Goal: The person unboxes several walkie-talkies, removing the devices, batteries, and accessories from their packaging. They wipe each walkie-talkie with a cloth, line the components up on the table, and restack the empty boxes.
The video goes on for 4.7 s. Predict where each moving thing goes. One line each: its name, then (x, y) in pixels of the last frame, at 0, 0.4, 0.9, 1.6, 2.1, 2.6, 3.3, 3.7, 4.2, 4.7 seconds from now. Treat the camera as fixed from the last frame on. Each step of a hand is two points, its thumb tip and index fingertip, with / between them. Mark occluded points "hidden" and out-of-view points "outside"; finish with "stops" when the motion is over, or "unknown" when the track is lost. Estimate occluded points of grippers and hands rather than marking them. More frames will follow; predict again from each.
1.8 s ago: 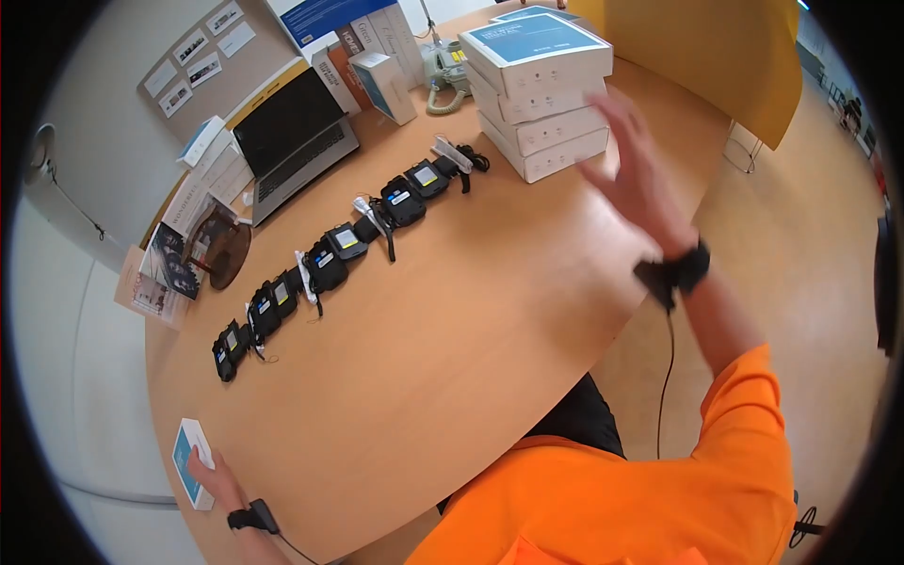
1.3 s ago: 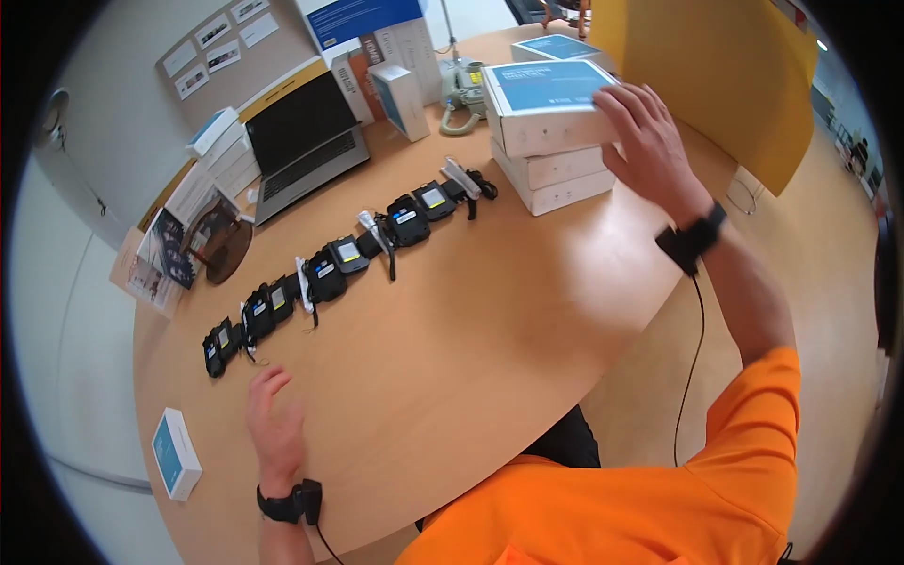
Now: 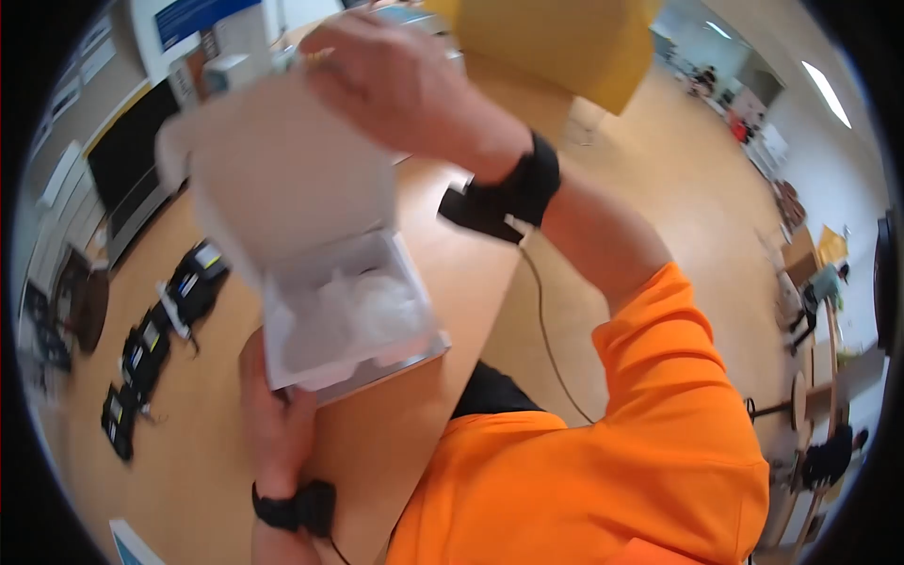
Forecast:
white and teal cardboard box: (339, 290) (328, 300) (312, 309) (272, 271) stops
black walkie-talkie: (114, 428) (114, 428) (114, 428) (120, 434) (119, 477) (156, 534) (161, 531) (161, 542) (160, 539) (164, 528)
black battery pack with label: (124, 407) (124, 407) (124, 407) (124, 407) (124, 407) (121, 404) (130, 503) (165, 527) (167, 527) hidden
left hand: (305, 376)/(271, 328) (314, 392)/(260, 316) (297, 379)/(265, 333) (114, 435)/(121, 450) (117, 482)/(120, 473) (139, 546)/(139, 524) (143, 546)/(142, 524) (145, 549)/(142, 529) (142, 548)/(133, 521) (143, 528)/(144, 512)
right hand: (321, 78)/(319, 65) (358, 162)/(355, 120) (398, 206)/(386, 182) (409, 146)/(400, 129) (168, 333)/(160, 324) (107, 408)/(112, 380) (137, 522)/(122, 515) (185, 554)/(153, 548) (186, 551)/(151, 547) (160, 534)/(125, 516)

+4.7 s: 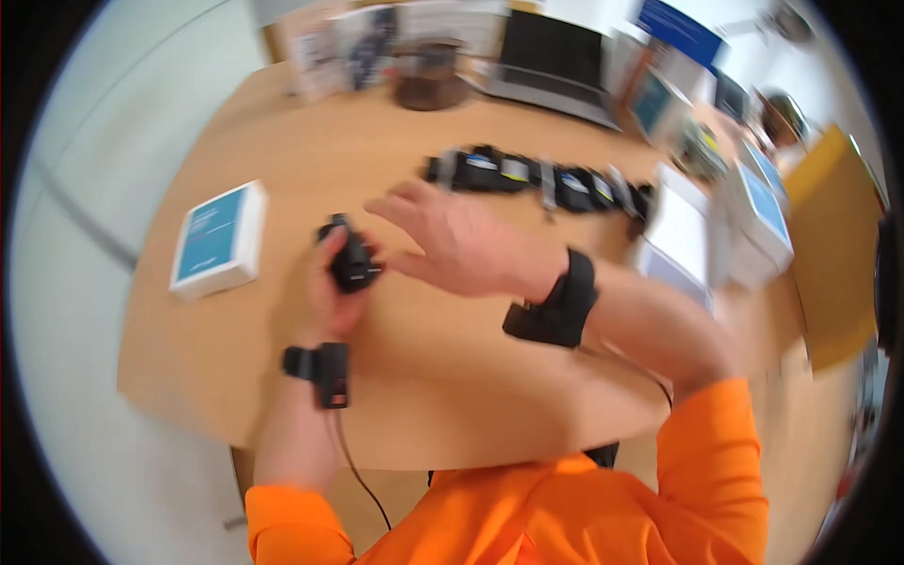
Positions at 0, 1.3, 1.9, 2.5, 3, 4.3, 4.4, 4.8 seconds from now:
black walkie-talkie: (349, 256) (767, 301) (702, 236) (790, 260) (761, 301) (763, 285) (770, 280) (734, 291)
white translucent plastic bag: hidden (710, 249) (684, 228) (691, 213) (676, 255) (634, 222) (635, 220) (643, 224)
left hand: (336, 231)/(351, 228) (737, 317)/(693, 264) (683, 201)/(650, 184) (706, 283)/(697, 226) (668, 320)/(685, 302) (634, 184)/(634, 184) (639, 184)/(635, 184) (658, 195)/(646, 192)
right hand: (397, 261)/(378, 207) (727, 257)/(728, 264) (736, 253)/(733, 260) (726, 298)/(710, 249) (713, 358)/(707, 311) (707, 319)/(688, 286) (713, 315)/(693, 281) (682, 327)/(663, 291)

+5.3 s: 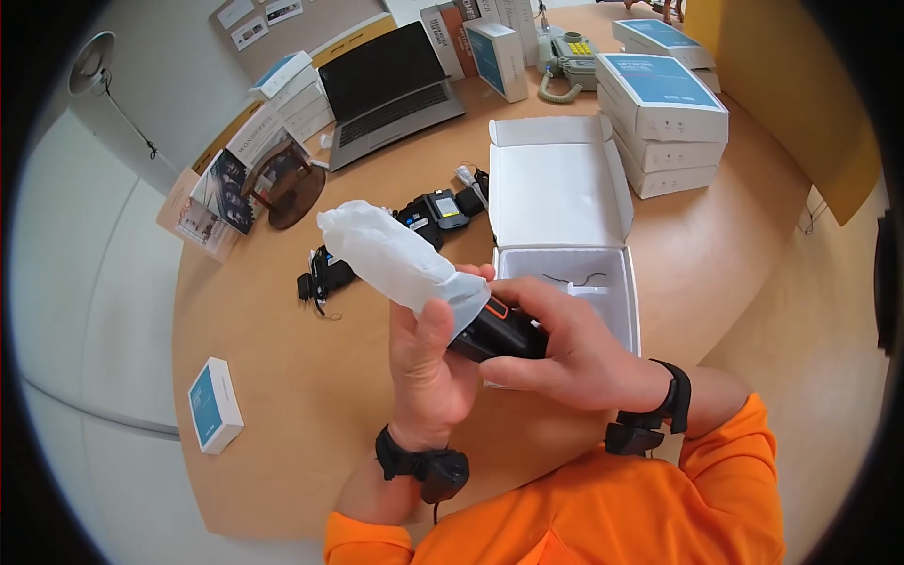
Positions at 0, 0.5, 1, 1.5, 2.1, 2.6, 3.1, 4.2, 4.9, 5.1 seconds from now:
black walkie-talkie: (494, 328) (499, 308) (472, 328) (467, 306) (468, 295) (509, 314) (563, 302) (599, 335) (600, 317) (600, 325)
white translucent plastic bag: (400, 263) (420, 259) (410, 291) (430, 281) (460, 284) (509, 319) (559, 312) (599, 335) (600, 317) (600, 325)
left hand: (431, 300)/(441, 259) (498, 319)/(470, 261) (440, 341)/(431, 232) (494, 343)/(463, 251) (503, 335)/(488, 271) (445, 352)/(534, 373) (565, 334)/(549, 297) (579, 397)/(580, 380) (586, 389)/(597, 355) (532, 367)/(526, 335)
right hand: (489, 373)/(486, 293) (487, 351)/(491, 291) (485, 386)/(471, 320) (488, 365)/(474, 315) (482, 365)/(470, 294) (552, 328)/(517, 223) (556, 234)/(560, 249) (606, 291)/(600, 284) (659, 216)/(643, 216) (661, 199)/(643, 203)

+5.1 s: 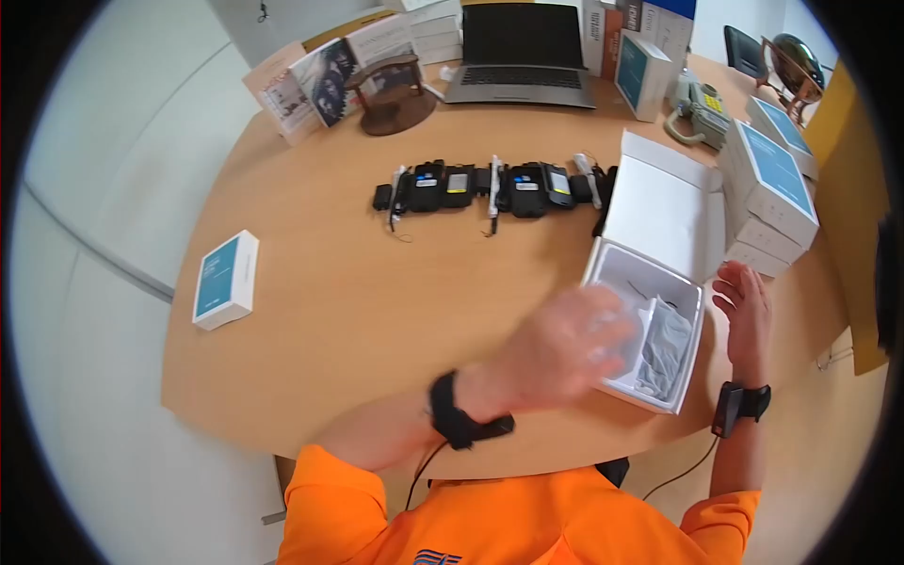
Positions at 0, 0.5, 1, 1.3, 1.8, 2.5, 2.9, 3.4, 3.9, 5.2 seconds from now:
white and teal cardboard box: (651, 294) (639, 301) (637, 302) (637, 306) (648, 312) (643, 312) (650, 316) (656, 317) (647, 308) (651, 311)
slim clear accessory packet: (397, 191) (397, 191) (399, 183) (352, 195) (424, 168) (664, 297) stops
black wrist strap: (391, 216) (391, 216) (393, 208) (354, 215) (420, 288) (412, 290) (454, 243) (661, 257) (652, 296) (634, 301)
left hand: (610, 362)/(625, 329) (381, 210)/(382, 210) (392, 219)/(383, 225) (332, 233)/(324, 238) (379, 217)/(369, 222) (393, 263)/(403, 254) (421, 257)/(418, 258) (631, 265)/(626, 256) (623, 288)/(639, 281) (551, 239)/(558, 221)
right hand: (746, 268)/(729, 264) (709, 257)/(692, 251) (685, 256)/(672, 246) (685, 259)/(671, 249) (687, 262)/(674, 253) stops

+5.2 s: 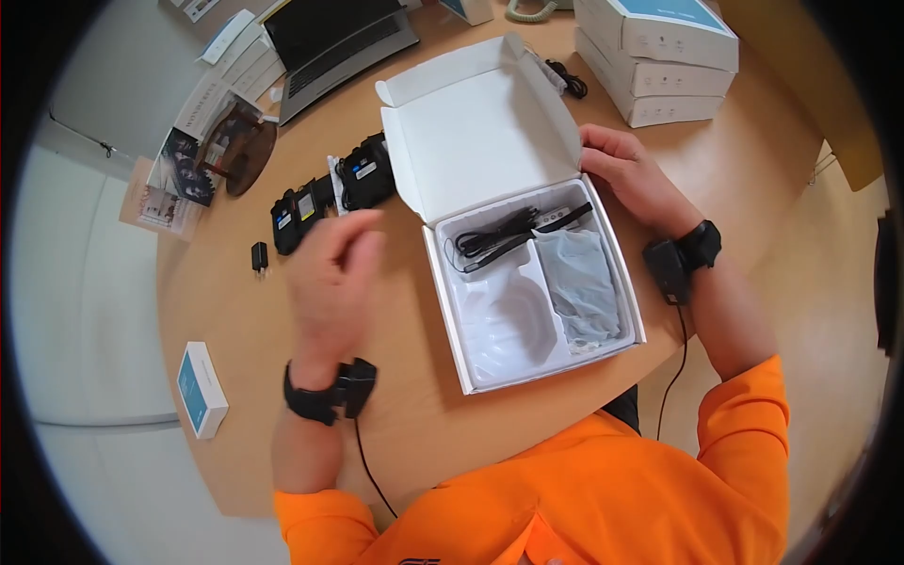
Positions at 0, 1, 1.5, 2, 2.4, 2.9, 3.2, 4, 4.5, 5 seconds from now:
white and teal cardboard box: (525, 258) (525, 262) (531, 269) (550, 297) (556, 321) (530, 323) (499, 330) (449, 285) (426, 311) (333, 435)
black power adapter: (260, 256) (375, 296) (524, 358) (524, 358) (524, 358) hidden hidden hidden hidden hidden
left hand: (370, 236)/(369, 211) (388, 317)/(362, 267) (419, 251)/(405, 241) (434, 256)/(414, 204) (456, 325)/(427, 250) (459, 369)/(430, 302) (457, 340)/(368, 264) (423, 300)/(318, 195) (346, 299)/(344, 232) (313, 423)/(324, 379)
right hand: (577, 154)/(560, 156) (573, 152)/(559, 157) (583, 139)/(557, 135) (611, 205)/(585, 151) (622, 270)/(608, 187) (616, 320)/(611, 254) (614, 257)/(607, 199) (630, 189)/(565, 157) (598, 269)/(572, 149) (496, 433)/(439, 442)

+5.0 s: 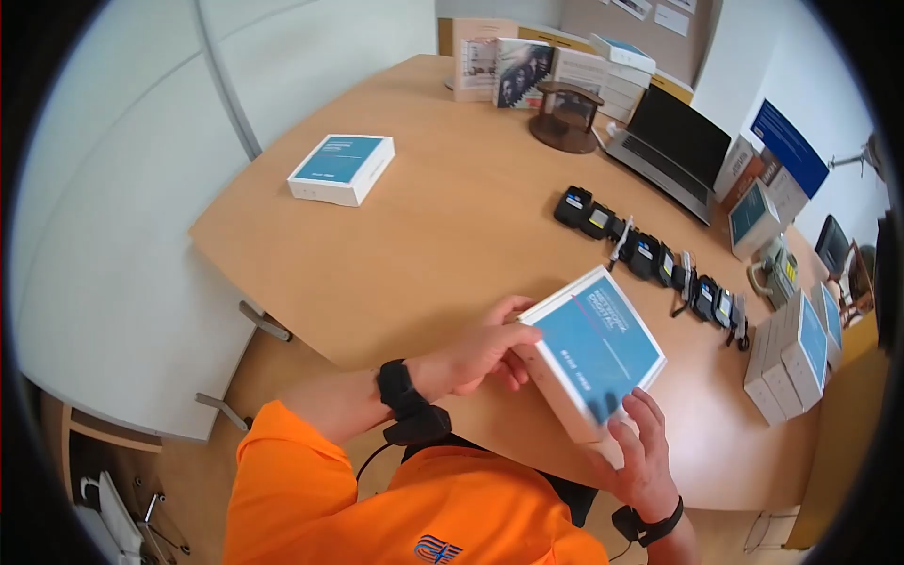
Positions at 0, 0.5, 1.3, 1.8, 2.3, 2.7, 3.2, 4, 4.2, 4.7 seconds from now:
white and teal cardboard box: (590, 353) (323, 149) (357, 146) stops
white and teal cardboard box: (805, 346) (805, 346) (805, 346) (804, 346) (792, 371) (690, 408) (691, 397) (688, 388) stops
left hand: (541, 327)/(535, 310) (265, 167)/(274, 170) (308, 147)/(309, 140) (459, 282)/(462, 280) (563, 318)/(577, 304) (638, 421)/(691, 375) (636, 402)/(663, 360) (652, 386)/(667, 349) (621, 284)/(622, 272) (574, 205)/(557, 200)
right hand: (607, 450)/(619, 420) (695, 457)/(715, 435) (678, 446)/(698, 432) (799, 401)/(829, 372) (784, 428)/(815, 401) (690, 472)/(716, 443) (782, 412)/(786, 407) (741, 384)/(740, 376) (759, 378)/(755, 373) (775, 393)/(780, 380)

